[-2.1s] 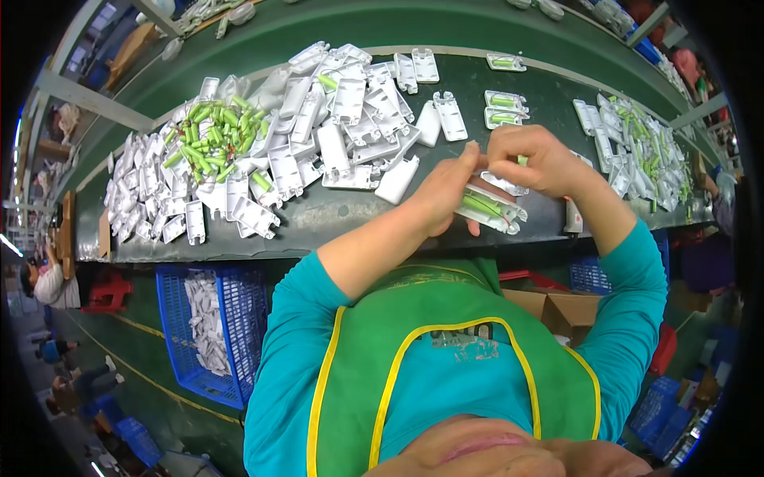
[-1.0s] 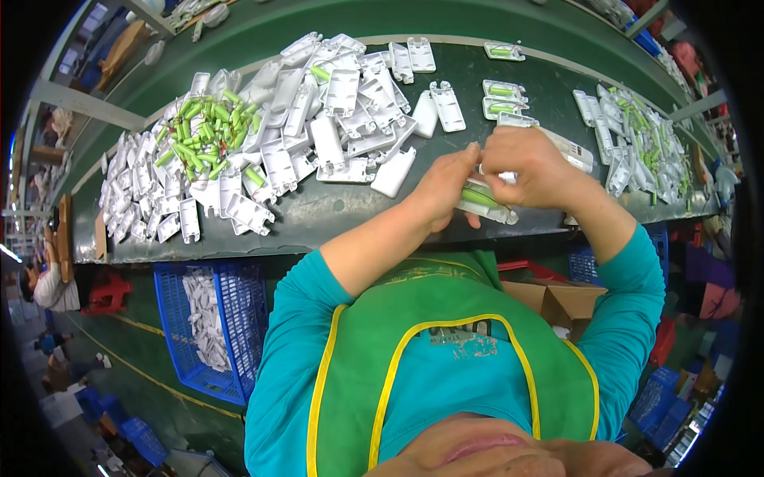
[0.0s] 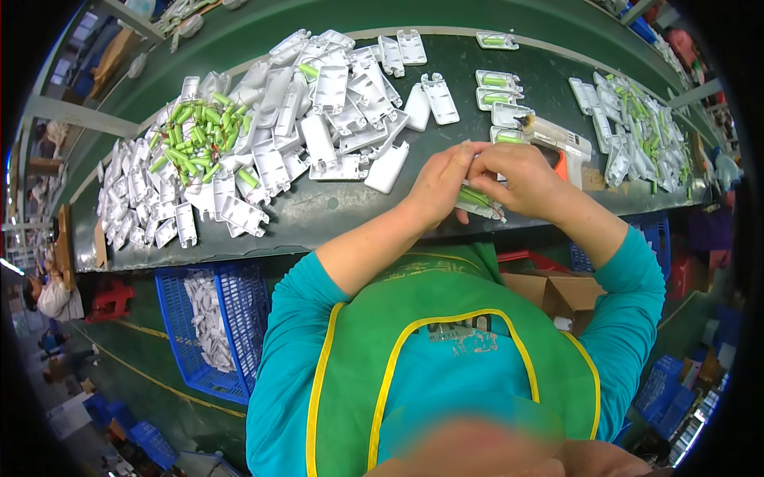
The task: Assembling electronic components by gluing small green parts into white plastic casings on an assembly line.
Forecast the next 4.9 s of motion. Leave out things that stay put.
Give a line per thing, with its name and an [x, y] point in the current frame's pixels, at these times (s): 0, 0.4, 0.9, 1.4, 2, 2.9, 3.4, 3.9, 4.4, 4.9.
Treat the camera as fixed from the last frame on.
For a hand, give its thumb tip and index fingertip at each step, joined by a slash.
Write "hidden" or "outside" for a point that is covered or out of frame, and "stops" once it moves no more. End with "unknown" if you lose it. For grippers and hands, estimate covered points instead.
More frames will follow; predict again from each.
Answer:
left hand: [469, 143]/[493, 153] [463, 141]/[490, 166] [464, 136]/[490, 158] [468, 138]/[491, 161] [471, 141]/[493, 164] [474, 143]/[494, 166] stops
right hand: [477, 184]/[481, 177] [479, 178]/[473, 173] [482, 190]/[470, 180] [489, 189]/[481, 184] [490, 192]/[485, 187] [495, 192]/[487, 186] [493, 185]/[481, 179] [489, 185]/[484, 179] [488, 192]/[483, 183] [485, 186]/[483, 181]

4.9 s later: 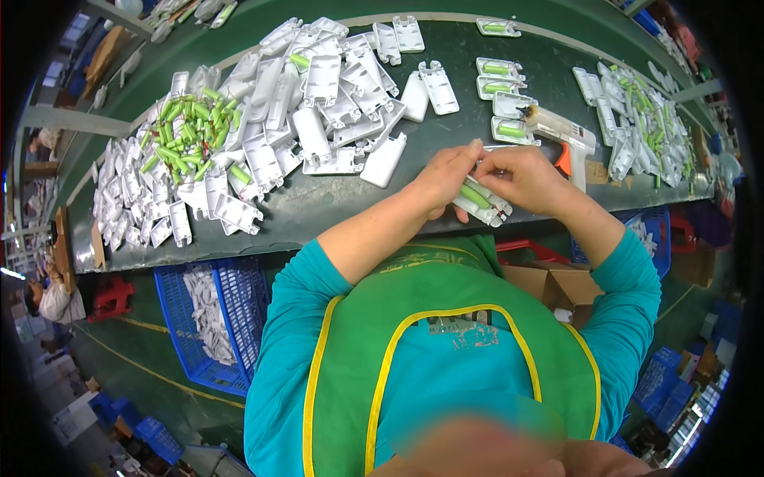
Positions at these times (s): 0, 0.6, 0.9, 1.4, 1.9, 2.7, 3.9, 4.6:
white plastic casing with green battery fitted: [480, 200] [481, 203] [479, 206] [480, 193] [478, 184] [489, 185] stops
left hand: [477, 141]/[493, 163] [482, 147]/[494, 174] [479, 146]/[492, 176] [469, 132]/[489, 160] [472, 133]/[489, 153] [477, 129]/[496, 152] [478, 138]/[481, 132] [480, 137]/[486, 137]
right hand: [485, 180]/[483, 175] [489, 187]/[487, 182] [484, 187]/[484, 182] [485, 167]/[481, 162] [484, 168]/[479, 150] [492, 164]/[486, 145] [504, 160]/[506, 166] [491, 165]/[494, 160]

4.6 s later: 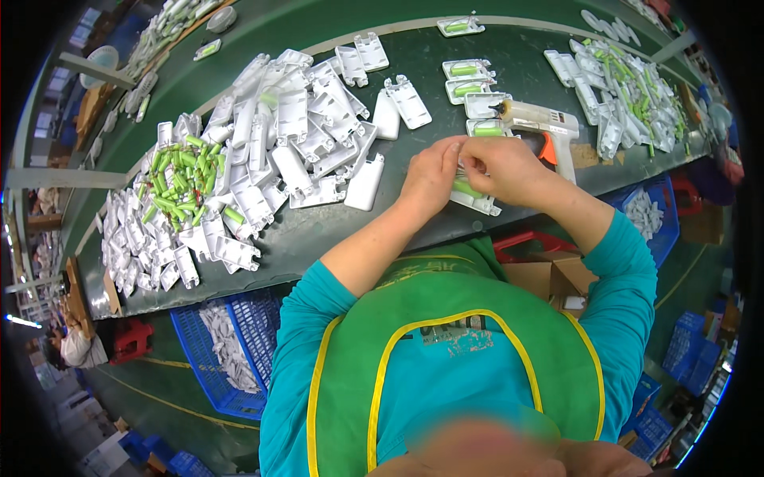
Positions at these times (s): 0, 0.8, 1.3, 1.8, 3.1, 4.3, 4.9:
left hand: [455, 145]/[463, 142] [435, 155]/[444, 126] [433, 162]/[444, 133] [453, 175]/[462, 168] [469, 202]/[464, 183] [455, 199]/[448, 185] [450, 206]/[430, 199]
right hand: [471, 171]/[474, 165] [501, 182]/[500, 181] [504, 190]/[488, 149] [503, 168]/[473, 170] [499, 156]/[476, 177] [485, 160]/[463, 182] [489, 166]/[466, 189]

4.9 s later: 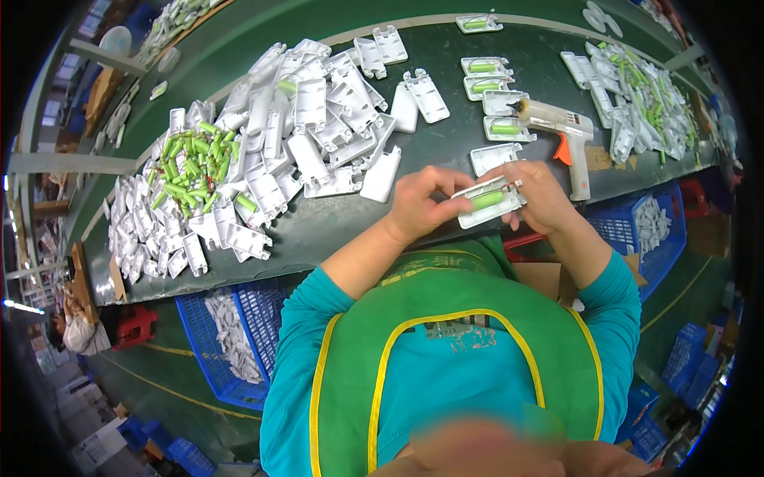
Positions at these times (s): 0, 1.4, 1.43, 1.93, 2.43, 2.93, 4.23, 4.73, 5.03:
white plastic casing with green battery fitted: [488, 200] [485, 134] [491, 113] [488, 41] stops
white hot glue gun with orange trigger: [567, 124] [567, 124] [567, 124] [567, 124] [567, 124] [575, 129] [609, 134] [597, 119] [597, 120]
left hand: [467, 201]/[447, 193] [426, 146]/[423, 145] [424, 145]/[421, 146] [436, 167]/[432, 166] [447, 170]/[455, 165] [476, 158]/[471, 146] [484, 115]/[486, 105] [477, 120]/[482, 100] [480, 128]/[487, 111]
right hand: [506, 163]/[483, 185] [505, 110]/[485, 120] [511, 87]/[490, 98] [498, 24]/[501, 26] [591, 153]/[588, 162] [565, 164]/[577, 148] [593, 179]/[574, 143] [585, 156]/[570, 136] [587, 156]/[571, 138]

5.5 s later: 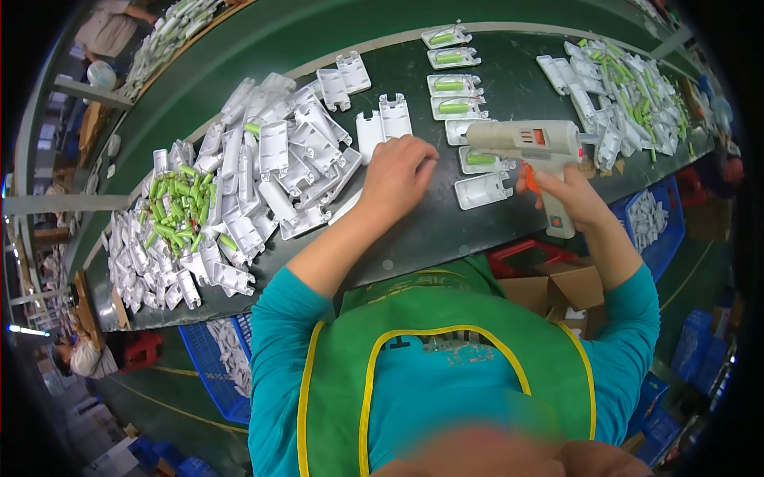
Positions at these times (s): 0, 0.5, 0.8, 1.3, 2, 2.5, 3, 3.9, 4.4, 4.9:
white hot glue gun with orange trigger: [540, 142] [544, 140] [549, 141] [567, 134] [566, 146] [575, 144] [569, 153] [547, 151] [554, 159] [583, 156]
green battery with wires: hidden hidden hidden hidden [142, 153] [431, 118] [474, 132] [469, 132] stops
green battery with wires: hidden hidden hidden hidden [201, 146] [287, 141] stops
left hand: [429, 163]/[431, 152] [392, 195]/[392, 195] [359, 213]/[353, 207] [179, 183]/[179, 174] [164, 157]/[156, 140] [436, 126]/[435, 111] [468, 131]/[464, 123] [457, 131]/[452, 129] [457, 131]/[456, 125] [441, 145]/[443, 140]
right hand: [536, 174]/[525, 168] [536, 172]/[535, 176] [564, 163]/[543, 155] [583, 157]/[555, 139] [575, 168]/[550, 152] [574, 170]/[547, 159] [567, 181]/[547, 170] [538, 179]/[528, 175] [545, 188]/[535, 187] [589, 177]/[554, 170]

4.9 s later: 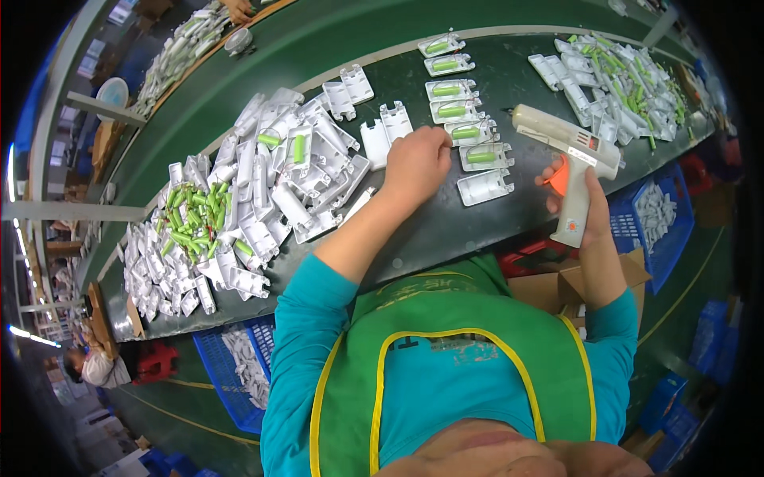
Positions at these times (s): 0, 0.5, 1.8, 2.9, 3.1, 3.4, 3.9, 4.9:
white hot glue gun with orange trigger: [578, 144] [587, 159] [551, 189] [565, 184] [567, 187] [568, 188] [576, 191] [562, 196]
green battery with wires: [298, 149] [298, 149] [298, 149] [371, 158] [414, 181] [424, 168] [442, 146] [486, 175]
white plastic casing shell: [298, 149] [298, 149] [298, 149] [373, 162] [416, 183] [423, 176] [410, 180] [410, 180]
left hand: [442, 147]/[444, 142] [446, 127]/[445, 123] [327, 176]/[308, 153] [365, 174]/[364, 137] [408, 188]/[415, 161] [419, 175]/[420, 169] [445, 157]/[446, 136] [478, 178]/[477, 174]
right hand: [586, 165]/[552, 162] [610, 191]/[567, 169] [549, 225]/[540, 215] [570, 214]/[547, 209] [570, 217]/[548, 211] [570, 221]/[549, 212] [576, 221]/[554, 212] [557, 225]/[545, 212]

